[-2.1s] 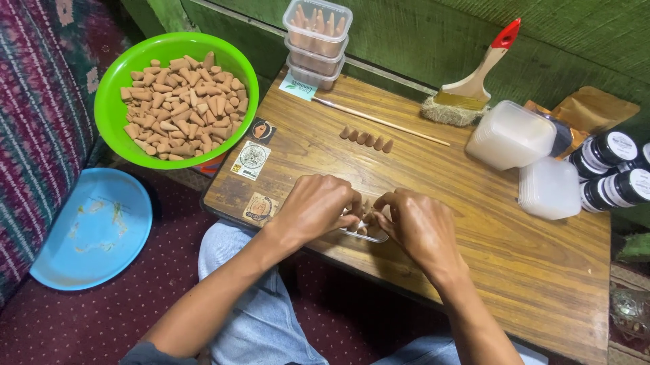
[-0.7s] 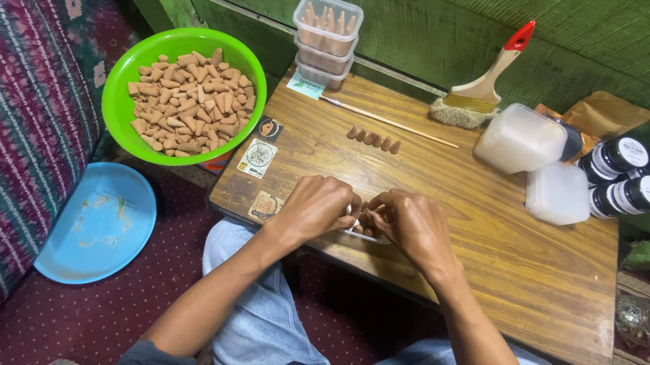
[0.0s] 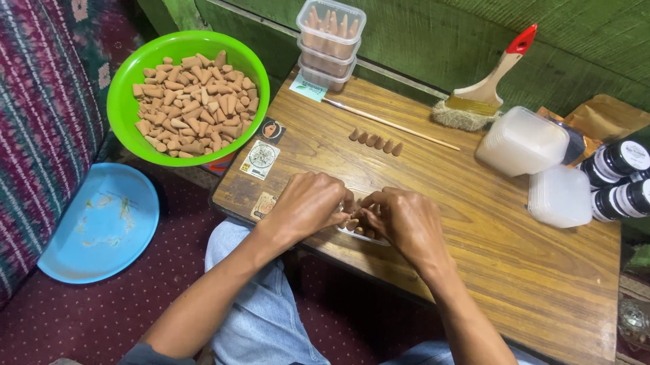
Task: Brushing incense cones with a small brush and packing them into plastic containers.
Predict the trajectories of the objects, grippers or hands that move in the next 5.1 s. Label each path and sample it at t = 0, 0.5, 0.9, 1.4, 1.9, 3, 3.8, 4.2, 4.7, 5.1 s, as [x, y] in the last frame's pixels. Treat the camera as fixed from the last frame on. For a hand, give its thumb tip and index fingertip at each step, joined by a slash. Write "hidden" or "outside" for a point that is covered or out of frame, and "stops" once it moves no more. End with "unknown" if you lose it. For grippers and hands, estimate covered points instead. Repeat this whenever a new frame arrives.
left hand: [341, 214]/[335, 213] [338, 214]/[332, 211] [340, 218]/[334, 218] [342, 209]/[337, 207] [341, 209]/[337, 208] [354, 210]/[351, 208] [344, 192]/[341, 192] [358, 216]/[358, 177] [345, 236]/[357, 181] [341, 232]/[358, 180]
right hand: [369, 216]/[367, 214] [363, 221]/[361, 221] [363, 222]/[361, 224] [366, 219]/[361, 215] [368, 218]/[362, 216] [383, 222]/[380, 216] [378, 209]/[374, 205] [378, 216]/[379, 186] [371, 248]/[380, 191] [373, 247]/[382, 189]

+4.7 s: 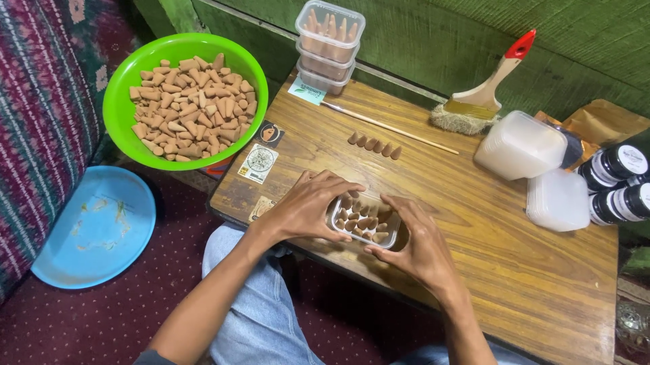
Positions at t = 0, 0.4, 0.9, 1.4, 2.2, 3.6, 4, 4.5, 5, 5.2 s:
clear plastic container of incense cones: [365, 221] [367, 219] [377, 227] stops
clear plastic lid: [561, 200] [561, 200] [561, 200] [561, 200] [570, 198] [523, 207] [423, 197] [387, 178] [378, 214] [375, 218]
left hand: [346, 242]/[359, 186] [342, 237]/[359, 185] [381, 231]/[389, 212] [497, 221]/[497, 216] [537, 205]/[552, 189] [510, 205]/[509, 192] [404, 198]/[401, 191] [352, 171]/[359, 168] [350, 234]/[353, 204] [345, 232]/[353, 209]
right hand: [372, 253]/[381, 196] [374, 253]/[383, 195] [400, 238]/[406, 214] [530, 229]/[532, 223] [593, 211]/[604, 201] [554, 222]/[554, 215] [439, 215]/[445, 206] [422, 194]/[419, 186] [411, 238]/[409, 225] [411, 246]/[405, 233]

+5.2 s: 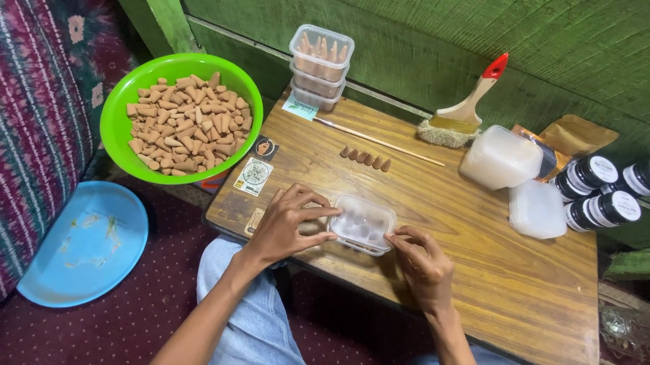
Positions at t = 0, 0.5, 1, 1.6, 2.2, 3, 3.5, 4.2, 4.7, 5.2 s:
left hand: [333, 235]/[340, 213] [329, 241]/[335, 221] [339, 248]/[346, 193] [338, 249]/[347, 195] [353, 227]/[359, 191] [357, 224]/[362, 194] [349, 210]/[354, 199] [333, 247]/[342, 217] stops
right hand: [395, 247]/[389, 234] [377, 256]/[383, 240] [371, 259]/[392, 206] [369, 256]/[387, 211] [375, 235]/[376, 201] [360, 228]/[369, 197] [370, 219]/[369, 205] [359, 261]/[372, 226] stops

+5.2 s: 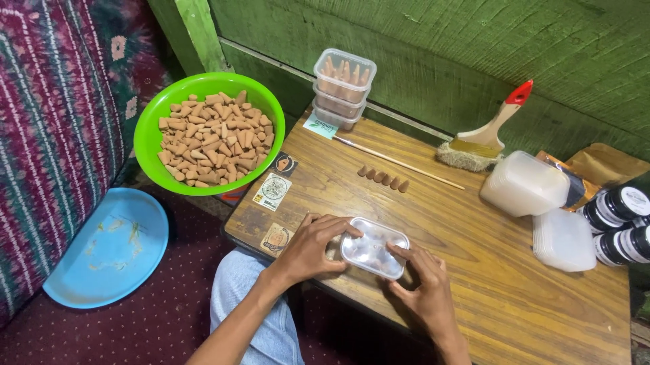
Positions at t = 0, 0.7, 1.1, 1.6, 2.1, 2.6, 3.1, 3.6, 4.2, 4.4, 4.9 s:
clear plastic container of incense cones: [373, 250] [377, 250] [359, 120] [348, 50] [347, 55] stops
clear plastic lid: [374, 247] [378, 247] [360, 115] [350, 38] [349, 45] stops
left hand: [347, 270]/[359, 235] [346, 265]/[364, 231] [331, 130]/[341, 96] [328, 52]/[334, 10] [327, 58]/[334, 22] [324, 77]/[326, 35] [346, 226]/[346, 220] [332, 235]/[339, 230] [192, 168]/[193, 161] [175, 163]/[176, 157] [173, 153]/[175, 148]
right hand: [379, 285]/[389, 245] [393, 285]/[393, 247] [377, 146]/[378, 107] [360, 61]/[364, 23] [361, 70]/[362, 32] [363, 84]/[374, 40] [357, 231]/[354, 223] [341, 230]/[341, 222] [245, 168]/[238, 161] [223, 160]/[217, 158] [223, 145]/[220, 144]

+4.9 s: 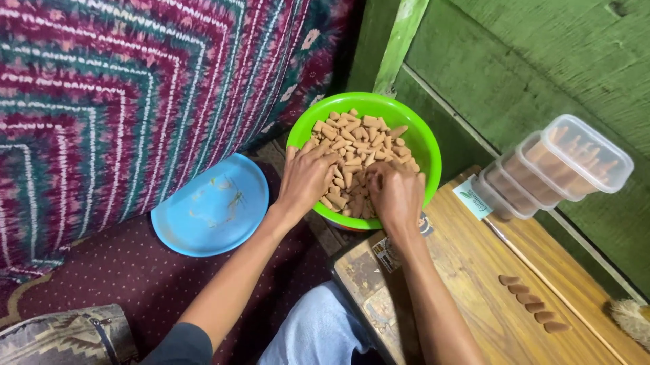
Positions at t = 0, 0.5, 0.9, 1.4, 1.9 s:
brown incense cone: hidden hidden [349, 157] [378, 177] [449, 224]
brown incense cone: hidden hidden [364, 166] [409, 190] [466, 241]
left hand: [333, 169]/[336, 164] [348, 166]/[347, 161] [346, 165]/[348, 162] [384, 187]/[388, 180] [440, 227]/[444, 224]
right hand: [375, 179]/[372, 177] [365, 170]/[362, 160] [361, 172]/[360, 165] [397, 193]/[399, 182] [456, 241]/[461, 233]

